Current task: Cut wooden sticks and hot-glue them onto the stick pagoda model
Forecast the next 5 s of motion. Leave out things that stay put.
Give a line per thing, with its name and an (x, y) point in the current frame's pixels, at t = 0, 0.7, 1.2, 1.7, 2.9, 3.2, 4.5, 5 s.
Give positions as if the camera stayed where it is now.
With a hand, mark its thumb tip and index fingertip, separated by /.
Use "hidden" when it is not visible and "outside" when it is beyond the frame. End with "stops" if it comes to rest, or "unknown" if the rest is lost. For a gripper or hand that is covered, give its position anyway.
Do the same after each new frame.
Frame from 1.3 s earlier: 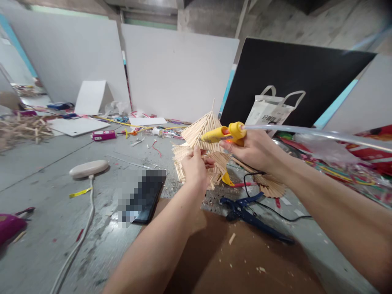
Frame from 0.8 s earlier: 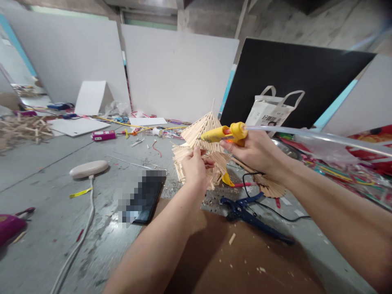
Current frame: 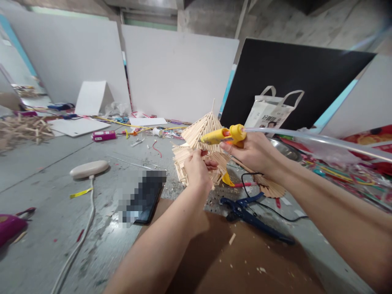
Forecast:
yellow hot glue gun: (227, 135) (228, 136) (227, 136) (227, 135) (229, 134) (229, 134) (266, 143) (291, 176)
left hand: (202, 150)/(205, 150) (198, 147)/(203, 149) (198, 147)/(203, 149) (199, 147)/(204, 149) (200, 149)/(203, 150) (200, 149)/(204, 150) (209, 156)/(210, 157) (260, 187)/(257, 188)
right hand: (222, 144)/(229, 152) (223, 146)/(229, 150) (221, 146)/(228, 149) (221, 146)/(229, 150) (222, 143)/(231, 151) (223, 143)/(233, 152) (258, 146)/(251, 152) (276, 173)/(258, 172)

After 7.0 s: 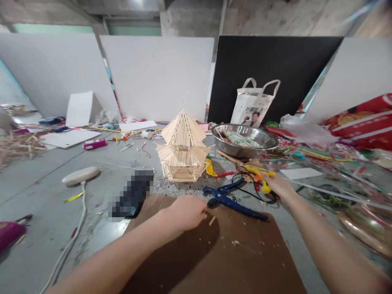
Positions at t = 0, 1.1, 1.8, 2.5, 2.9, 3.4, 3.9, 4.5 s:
short wooden stick: (207, 213) hidden hidden hidden hidden (203, 158) (198, 161) (205, 157)
left hand: (206, 214)/(203, 215) (199, 190)/(199, 194) (218, 169)/(215, 177) (208, 156)/(212, 168) (222, 172)/(223, 172) (204, 158)/(205, 163) (198, 155)/(197, 158) (205, 158)/(206, 161)
right hand: (260, 172)/(263, 182) (266, 198)/(262, 203) (248, 181)/(249, 185) (266, 198)/(265, 201) (267, 198)/(268, 204) (267, 198)/(268, 204) (239, 168)/(238, 167) (206, 157)/(208, 158)

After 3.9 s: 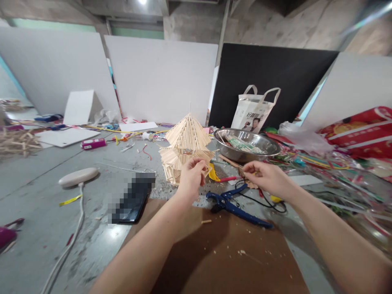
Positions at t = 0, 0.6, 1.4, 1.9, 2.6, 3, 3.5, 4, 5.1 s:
short wooden stick: (207, 221) (207, 221) (207, 221) (207, 221) (207, 221) (207, 221) (208, 219) (220, 182) (200, 163)
short wooden stick: (205, 166) (212, 162) (199, 156) (198, 157) (197, 156) (221, 177) hidden hidden hidden
left hand: (205, 161)/(204, 163) (213, 163)/(213, 166) (200, 151)/(198, 157) (201, 150)/(196, 155) (200, 150)/(196, 156) (222, 179)/(219, 181) (214, 196)/(213, 200) (222, 186)/(222, 186) (202, 153)/(200, 158)
right hand: (246, 175)/(244, 173) (213, 162)/(214, 163) (212, 160)/(211, 160) (212, 163)/(212, 165) (213, 164)/(212, 167) (226, 204)/(224, 207) (214, 218)/(213, 220) (224, 181)/(224, 182) (221, 186)/(222, 193)

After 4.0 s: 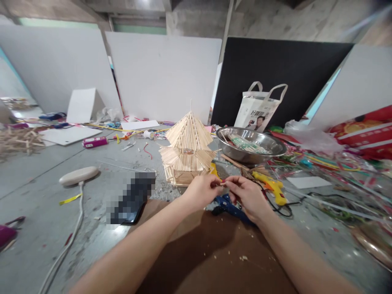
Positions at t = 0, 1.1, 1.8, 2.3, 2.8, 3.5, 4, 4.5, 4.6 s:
blue ratchet cutter: (228, 207) (228, 207) (228, 207) (228, 207) (228, 207) (231, 205) (235, 187) (268, 167) (276, 178)
short wooden stick: (222, 184) (201, 164) (199, 155) (199, 156) (200, 156) (212, 182) (201, 183) stops
left hand: (224, 188)/(224, 188) (203, 153)/(201, 158) (202, 154)/(200, 155) (200, 152)/(197, 154) (201, 152)/(198, 154) (212, 183)/(211, 189) (200, 190)/(201, 192) unknown
right hand: (226, 183)/(226, 184) (222, 188)/(223, 195) (220, 191)/(222, 198) (219, 192)/(221, 199) (219, 192)/(220, 199) (236, 212)/(239, 206) (244, 196)/(238, 188) (251, 181)/(251, 177) (253, 187)/(251, 178)

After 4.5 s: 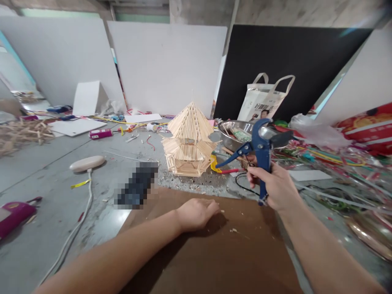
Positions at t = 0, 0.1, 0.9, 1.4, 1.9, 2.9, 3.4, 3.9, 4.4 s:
blue ratchet cutter: (260, 149) (264, 153) (237, 179) (273, 137) (241, 155) (237, 181) (222, 184) (217, 189) (217, 190)
short wooden stick: (201, 170) (202, 169) (204, 166) hidden hidden hidden (207, 182) (208, 187) (209, 187)
right hand: (248, 168)/(248, 165) (249, 173)/(249, 165) (227, 192)/(222, 184) (203, 184)/(185, 183) outside/(170, 263) (230, 184)/(224, 172) (224, 193)/(222, 181) (221, 198)/(219, 187) (221, 198)/(219, 187)

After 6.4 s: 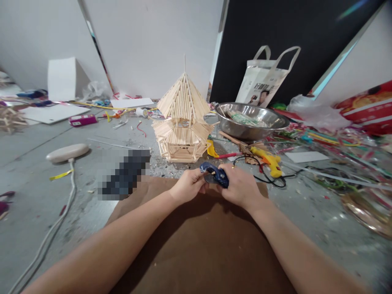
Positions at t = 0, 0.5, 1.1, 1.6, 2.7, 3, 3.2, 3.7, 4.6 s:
left hand: (204, 180)/(207, 187) (207, 175)/(206, 184) (200, 179)/(212, 179) (207, 176)/(209, 183) (202, 176)/(205, 184) (203, 176)/(205, 183) (203, 176)/(206, 182) (202, 178)/(211, 177) (205, 176)/(207, 174)

